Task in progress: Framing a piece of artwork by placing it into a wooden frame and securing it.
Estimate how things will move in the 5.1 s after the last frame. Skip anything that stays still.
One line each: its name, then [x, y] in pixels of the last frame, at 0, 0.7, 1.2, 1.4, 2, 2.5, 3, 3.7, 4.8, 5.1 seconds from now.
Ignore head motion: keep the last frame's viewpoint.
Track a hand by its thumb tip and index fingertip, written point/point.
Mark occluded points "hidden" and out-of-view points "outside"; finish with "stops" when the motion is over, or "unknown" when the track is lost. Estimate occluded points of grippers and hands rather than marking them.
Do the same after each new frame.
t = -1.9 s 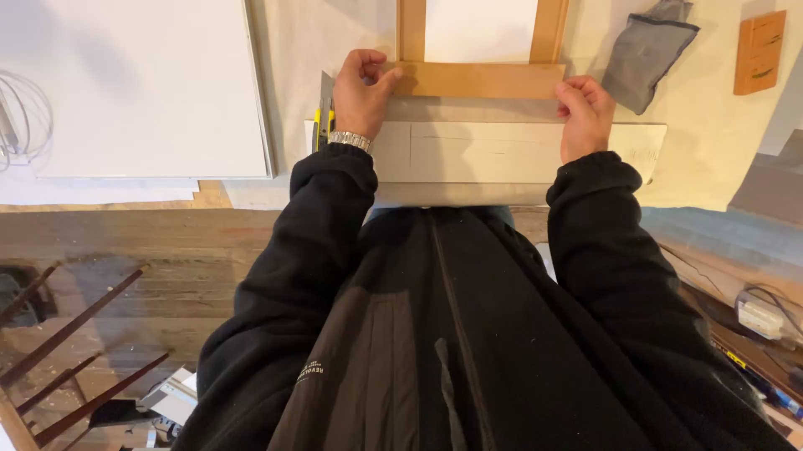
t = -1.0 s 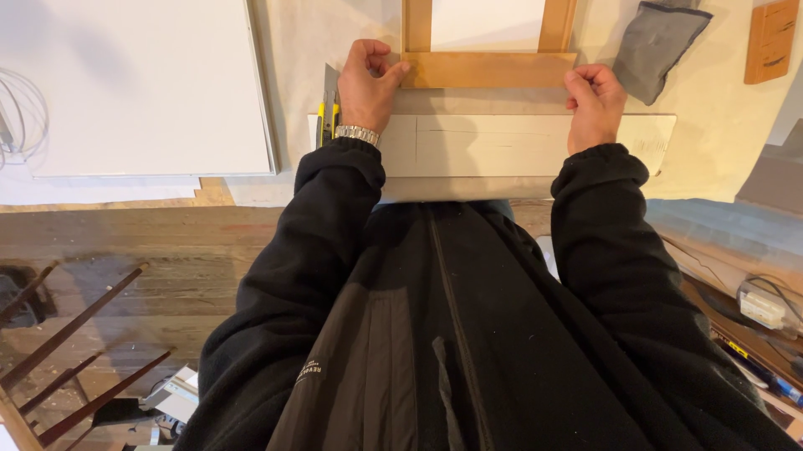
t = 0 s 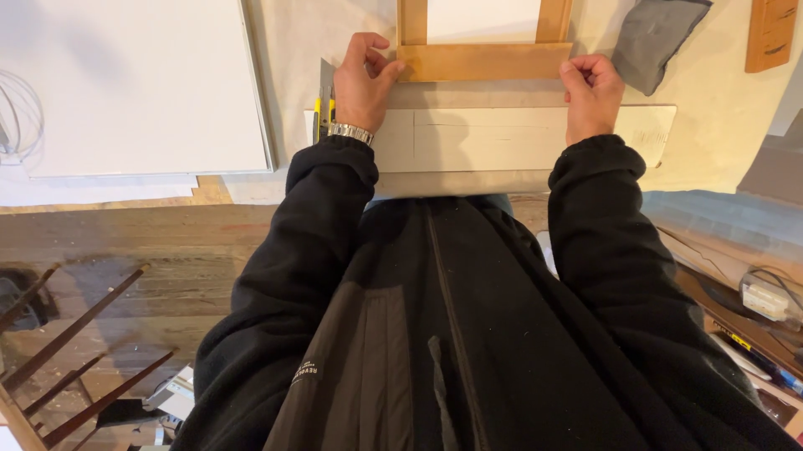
left hand: [401, 64]/[382, 47] [398, 65]/[382, 49] [398, 64]/[382, 50] [398, 65]/[381, 50] [399, 66]/[382, 51] [391, 67]/[371, 61] [395, 73]/[371, 74] stops
right hand: [565, 64]/[569, 68] [561, 65]/[568, 68] [560, 67]/[566, 69] [560, 68]/[566, 70] [560, 71]/[577, 67] [564, 71]/[580, 67] [391, 147]/[401, 82] [557, 89]/[595, 64] [572, 24]/[605, 20] [555, 77]/[591, 64]

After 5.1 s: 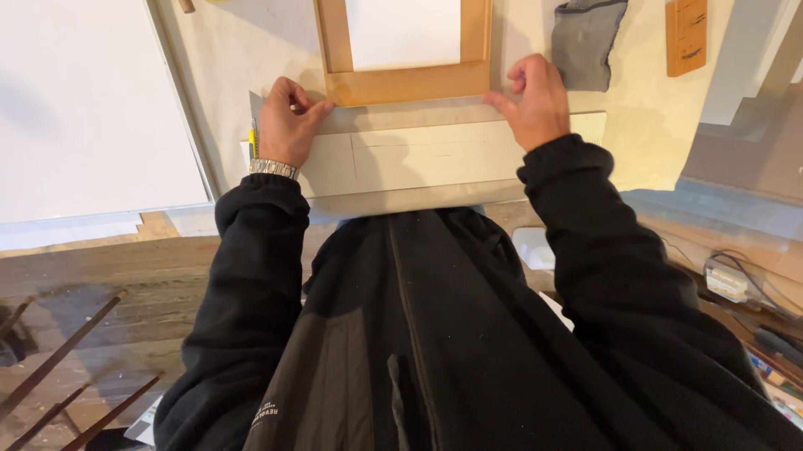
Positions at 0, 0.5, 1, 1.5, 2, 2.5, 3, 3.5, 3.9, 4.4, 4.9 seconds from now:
yellow and black utility knife: [252, 140] [252, 140] [252, 140] [262, 154] [402, 145] [478, 168] [347, 146] [333, 129] [334, 132] stops
left hand: [328, 105]/[301, 106] [298, 163]/[280, 182] [315, 201]/[298, 222] [281, 175]/[240, 153] [370, 152]/[358, 144] [307, 110]/[296, 141] [319, 79]/[307, 80] [324, 77]/[311, 77] [326, 80]/[314, 85] stops
right hand: [487, 93]/[518, 79] [429, 101]/[454, 61] [311, 75]/[337, 35] [439, 117]/[455, 136] [402, 169]/[386, 147] [461, 168]/[467, 169] [344, 180]/[353, 129] [333, 165]/[341, 112] [332, 170]/[338, 114] [333, 171]/[336, 115] [335, 177]/[339, 125]

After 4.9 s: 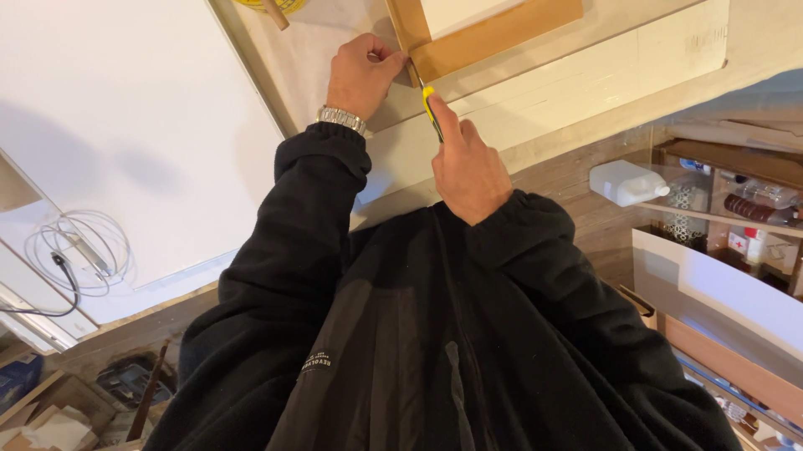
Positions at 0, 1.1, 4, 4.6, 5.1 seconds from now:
yellow and black utility knife: [433, 108] [590, 120] [741, 52] [724, 27] [724, 27]
left hand: [402, 54]/[389, 64] outside outside [384, 75]/[377, 87] [362, 116]/[359, 125]
right hand: [442, 151]/[437, 95] [591, 151]/[613, 99] [726, 87]/[772, 47] [595, 29]/[609, 22] [563, 26]/[575, 27]

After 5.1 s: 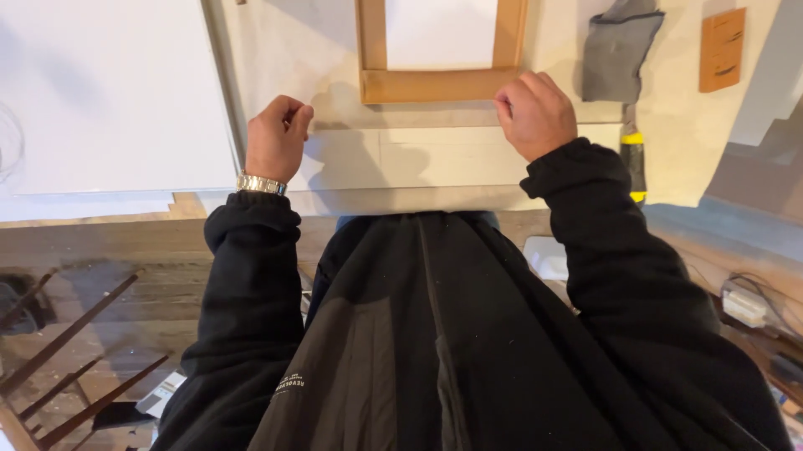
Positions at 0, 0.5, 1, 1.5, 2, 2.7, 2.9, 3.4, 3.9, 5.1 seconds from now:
small orange-brown wooden block: [721, 50] [721, 50] [721, 50] [721, 50] [721, 50] [510, 97] [477, 99] [407, 99] [400, 104] [428, 99]
left hand: [307, 108]/[303, 115] [285, 129]/[281, 135] [328, 82]/[320, 85] [357, 51]/[351, 55] [352, 54]/[346, 61] [342, 60]/[339, 79] [347, 57]/[344, 70] [354, 57]/[347, 67] [354, 57]/[344, 67] [352, 54]/[343, 58]
right hand: [501, 99]/[509, 103] [391, 104]/[399, 112] [365, 105]/[368, 103] [449, 101]/[458, 101] [683, 64]/[710, 33] [508, 115]/[503, 84] [480, 118]/[467, 87] [412, 120]/[398, 92] [404, 122]/[389, 93] [431, 115]/[419, 83]

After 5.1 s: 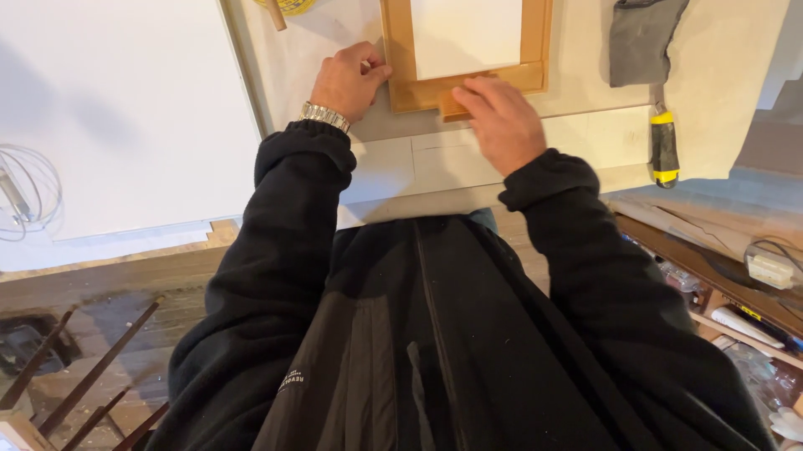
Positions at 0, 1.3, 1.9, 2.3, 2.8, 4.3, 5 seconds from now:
small orange-brown wooden block: [470, 104] [507, 92] [426, 101] [426, 102] [426, 103] [503, 76] [502, 79]
right hand: [472, 119]/[461, 90] [514, 108]/[497, 81] [426, 120]/[409, 83] [428, 106]/[416, 89] [425, 105]/[417, 91] [496, 93]/[494, 60] [501, 95]/[499, 60]

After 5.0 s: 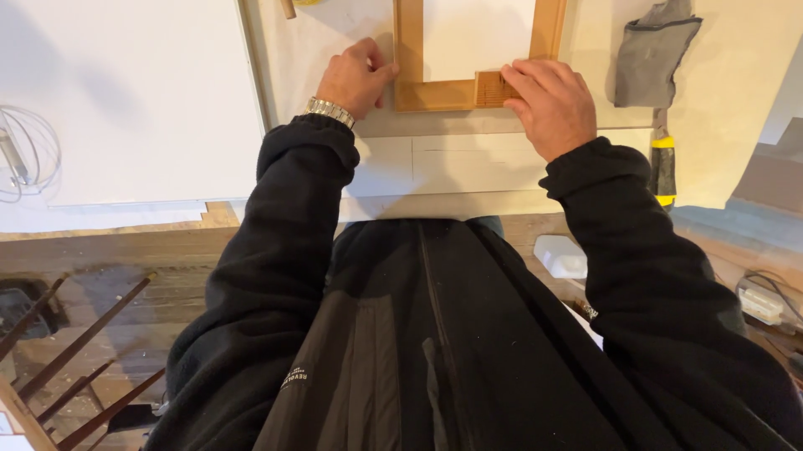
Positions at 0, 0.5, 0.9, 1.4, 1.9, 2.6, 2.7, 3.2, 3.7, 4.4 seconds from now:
small orange-brown wooden block: [508, 89] [441, 90] [427, 90] [452, 88] [522, 86] [547, 85] [546, 84] [536, 63] outside outside
grey cloth: [654, 58] [654, 58] [654, 58] [654, 58] [654, 58] [654, 58] [654, 58] [654, 58] [654, 58] [633, 59]
left hand: [394, 63]/[376, 70] [393, 64]/[395, 74] [397, 63]/[397, 68] [429, 109]/[443, 78] [482, 97]/[505, 82] [510, 103]/[525, 86] [517, 104]/[520, 92] [412, 93]/[399, 95] [375, 96]/[358, 131] [380, 67]/[367, 89]
right hand: [506, 104]/[508, 70] [443, 108]/[440, 71] [430, 107]/[425, 69] [549, 92]/[581, 55] [565, 109]/[588, 69] [550, 111]/[554, 63] [550, 111]/[554, 62] [535, 95]/[554, 52] [710, 26]/outside [625, 49]/[661, 29]

